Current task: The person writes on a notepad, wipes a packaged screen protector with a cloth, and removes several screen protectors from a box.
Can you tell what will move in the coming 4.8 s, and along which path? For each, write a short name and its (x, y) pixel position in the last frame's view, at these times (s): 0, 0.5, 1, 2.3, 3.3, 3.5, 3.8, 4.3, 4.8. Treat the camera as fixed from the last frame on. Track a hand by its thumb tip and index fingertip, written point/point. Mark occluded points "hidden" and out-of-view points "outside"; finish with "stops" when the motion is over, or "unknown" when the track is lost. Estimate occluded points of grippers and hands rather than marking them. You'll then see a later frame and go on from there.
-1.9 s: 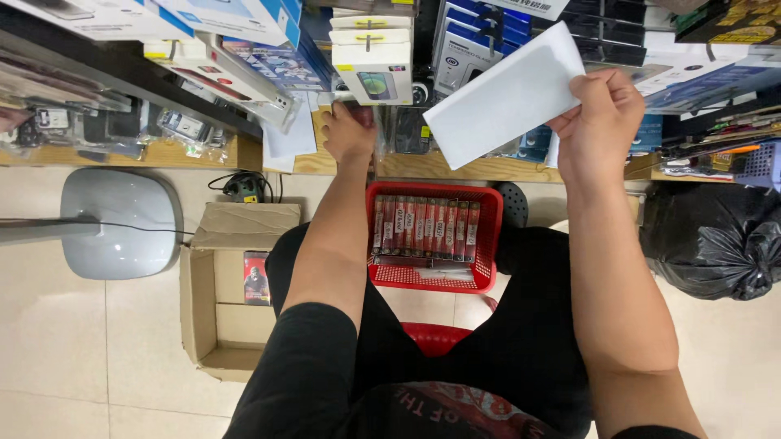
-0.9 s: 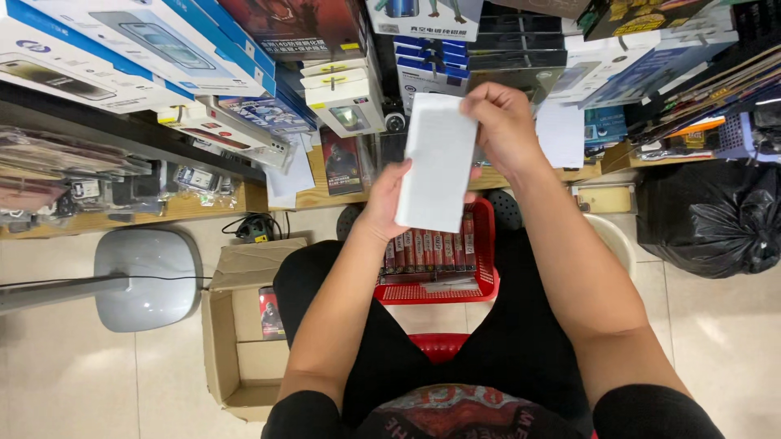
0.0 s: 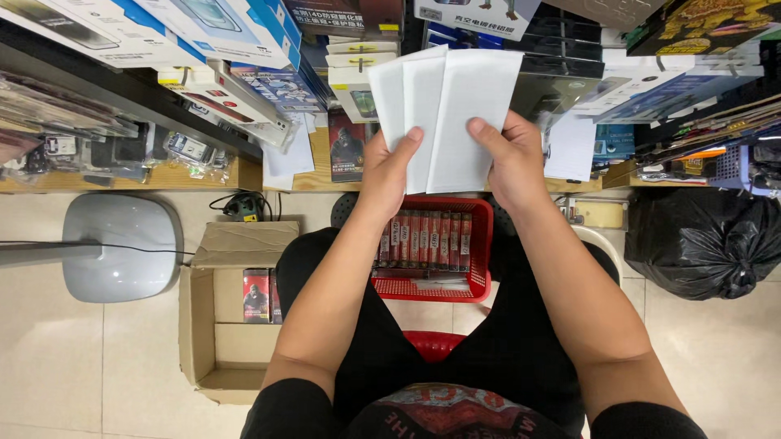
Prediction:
white paper sleeve: (473, 121) (475, 118) (435, 136) (412, 132) (508, 90) (495, 95) (481, 102) (467, 109) (458, 111)
stack of white paper sleeves: (409, 119) (405, 124) hidden (401, 142) (426, 194) (386, 175) (356, 151) (355, 136) (353, 144)
left hand: (418, 125)/(425, 121) (428, 132)/(430, 126) (430, 130)/(437, 124) (396, 120)/(408, 107) (438, 174)/(418, 162) (385, 164)/(375, 164) (347, 138)/(339, 136) (369, 144)/(326, 124) (391, 152)/(349, 134)
right hand: (467, 118)/(471, 115) (470, 112)/(474, 111) (440, 130)/(443, 125) (437, 148)/(446, 146) (534, 96)/(512, 109) (520, 101)/(503, 117) (501, 111)/(489, 125) (490, 117)/(479, 133) (484, 121)/(467, 134)

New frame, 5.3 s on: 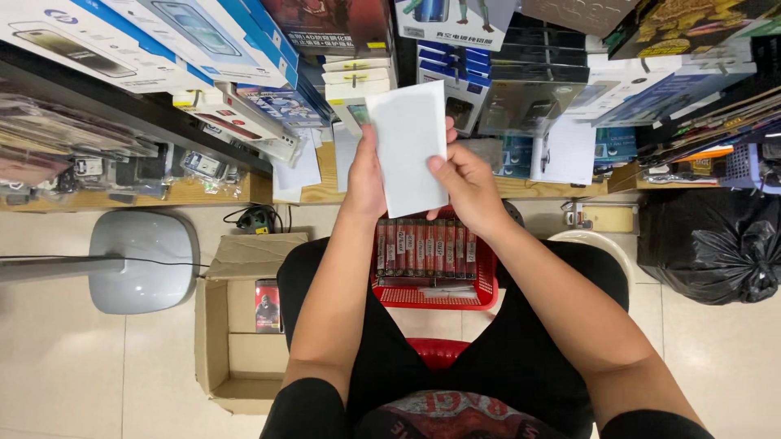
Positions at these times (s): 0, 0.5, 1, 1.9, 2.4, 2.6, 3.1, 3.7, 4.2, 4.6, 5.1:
white paper sleeve: (410, 148) (406, 149) (420, 158) (445, 147) (459, 177) (469, 183) (450, 207) (450, 198) (446, 204) (430, 194) (426, 190)
black screen protector with eagle logo: hidden (399, 86) (416, 97) (461, 115) (491, 106) (508, 105) (554, 109) (455, 166) (449, 178) (436, 180) (432, 180)
left hand: (371, 124)/(434, 112) (372, 114)/(433, 123) (382, 135)/(438, 146) (467, 176)/(438, 111) (433, 165)/(449, 145) (442, 176)/(456, 156) (432, 200)/(439, 194) (418, 172)/(441, 165) (426, 159)/(461, 153) (408, 158)/(462, 153) (398, 168)/(430, 161)
right hand: (435, 155)/(425, 165) (405, 192)/(404, 198) (412, 197)/(410, 188) (464, 139)/(467, 86) (526, 111)/(495, 72) (560, 90)/(521, 56) (629, 67)/(591, 27) (505, 111)/(465, 91) (486, 117)/(451, 103) (477, 124)/(447, 105) (452, 183)/(451, 116)

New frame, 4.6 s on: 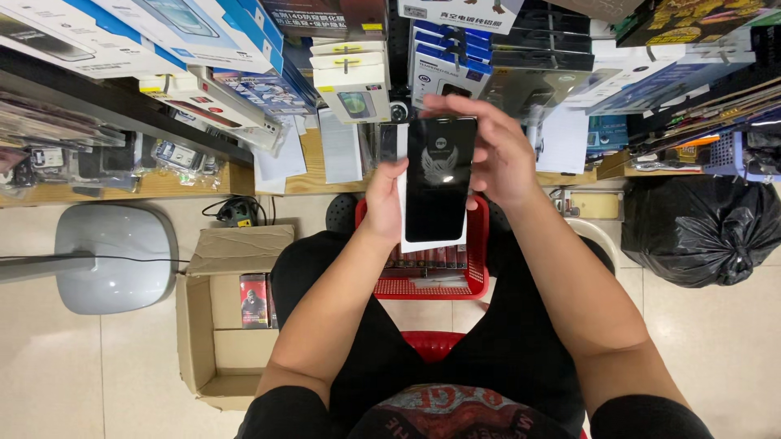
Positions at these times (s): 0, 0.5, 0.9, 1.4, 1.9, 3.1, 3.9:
white paper sleeve: (432, 191) (424, 185) (422, 180) (369, 154) (364, 154) (374, 154) (412, 176)
black screen protector with eagle logo: (438, 177) (431, 175) (430, 172) (376, 139) (371, 139) (381, 136) (417, 165)
left hand: (409, 153)/(466, 148) (394, 161)/(429, 154) (397, 156)/(429, 146) (338, 127)/(385, 108) (332, 123)/(391, 97) (346, 117)/(403, 96) (394, 139)/(433, 123)
right hand: (483, 116)/(450, 96) (458, 181)/(459, 109) (442, 190)/(433, 118) (387, 235)/(362, 188) (386, 251)/(362, 203) (378, 252)/(354, 212) (424, 196)/(400, 138)

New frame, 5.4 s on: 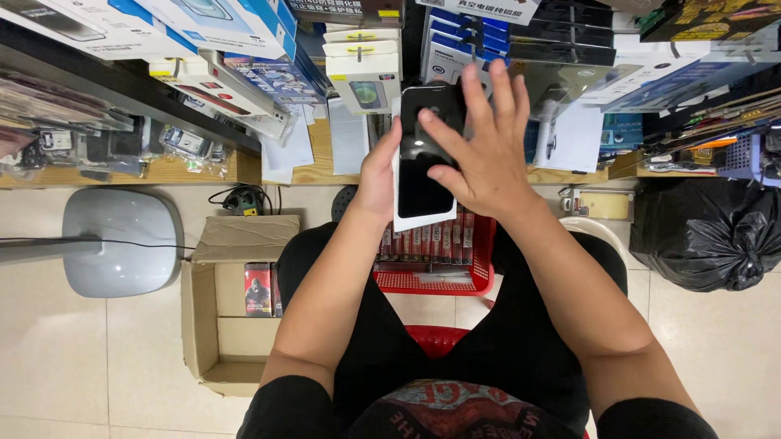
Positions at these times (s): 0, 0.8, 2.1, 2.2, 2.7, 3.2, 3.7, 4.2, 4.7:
white paper sleeve: (425, 162) (371, 139) (427, 166) (426, 165) (421, 162) (390, 141) (375, 136) (361, 130) (370, 134)
black screen protector with eagle logo: (430, 151) (363, 117) (433, 155) (430, 151) (422, 151) (389, 130) (372, 126) (358, 120) (366, 123)
left hand: (399, 120)/(448, 114) (319, 89)/(381, 62) (398, 126)/(439, 114) (396, 122)/(445, 115) (387, 112)/(406, 104) (353, 92)/(395, 88) (332, 91)/(356, 53) (313, 91)/(322, 54) (316, 96)/(326, 64)
right hand: (432, 178)/(420, 112) (412, 223)/(392, 171) (467, 148)/(470, 79) (472, 145)/(473, 77) (454, 155)/(456, 85) (423, 205)/(416, 130) (419, 222)/(410, 150) (422, 229)/(407, 166) (409, 229)/(391, 179)

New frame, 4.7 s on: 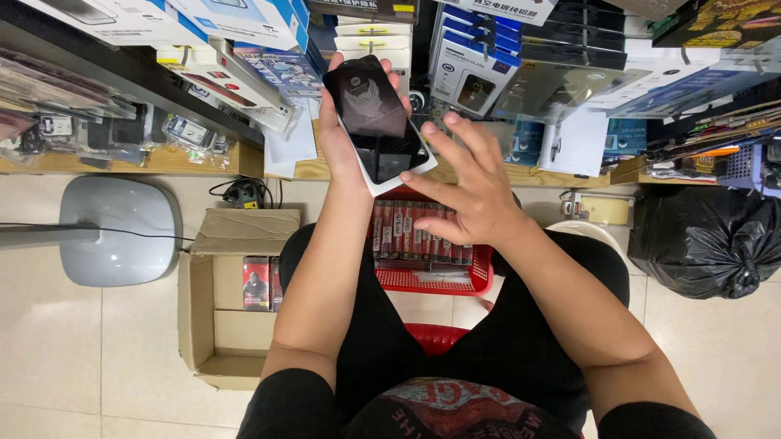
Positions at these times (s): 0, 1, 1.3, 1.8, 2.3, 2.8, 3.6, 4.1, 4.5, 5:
white paper sleeve: (379, 130) (374, 130) (376, 135) (414, 157) (446, 179) (452, 155) (453, 131) (433, 150) (418, 140) (431, 146)
black screen protector with eagle logo: (376, 119) (372, 119) (384, 123) (426, 130) (453, 169) (464, 145) (470, 124) (501, 148) (514, 153) (509, 149)
left hand: (327, 89)/(338, 58) (324, 88)/(338, 60) (334, 81)/(351, 57) (412, 103)/(422, 73) (464, 143)/(473, 106) (462, 160)/(452, 92) (489, 164)/(455, 89) (415, 124)/(440, 128) (388, 102)/(398, 103) (424, 116)/(430, 107)
right hand: (417, 226)/(401, 175) (431, 212)/(418, 162) (419, 236)/(397, 185) (436, 208)/(415, 157) (486, 166)/(456, 118) (510, 127)/(478, 92) (473, 142)/(473, 88) (549, 98)/(495, 70) (572, 102)/(501, 91) (564, 98)/(495, 85)

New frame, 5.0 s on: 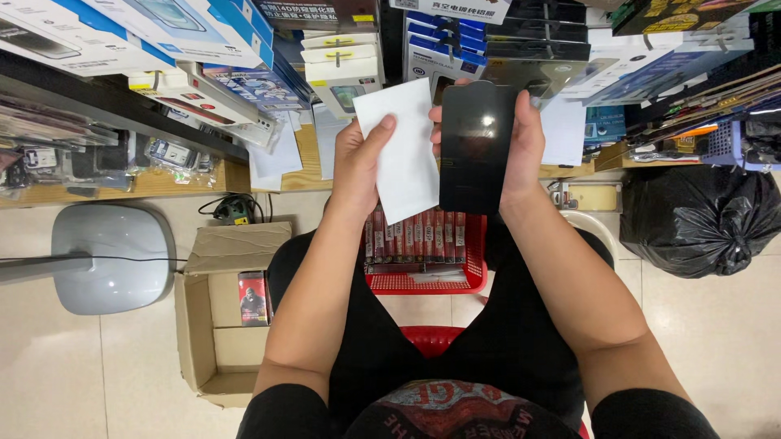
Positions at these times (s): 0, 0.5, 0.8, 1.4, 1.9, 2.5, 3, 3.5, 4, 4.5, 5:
white paper sleeve: (402, 150) (400, 148) (399, 149) (402, 151) (402, 150) (401, 151) (400, 150) (402, 151) (402, 151) (401, 151) (414, 137)
black screen protector with eagle logo: (476, 148) (476, 145) (477, 149) (476, 148) (474, 147) (473, 147) (471, 147) (472, 148) (472, 148) (469, 150) (452, 141)
right hand: (523, 94)/(457, 86) (522, 87)/(456, 85) (527, 97)/(457, 94) (524, 94)/(455, 94) (522, 91)/(450, 94) (518, 88)/(450, 91) (517, 88)/(451, 89) (518, 91)/(450, 91) (518, 92)/(452, 92) (520, 102)/(448, 89) (471, 111)/(457, 79)

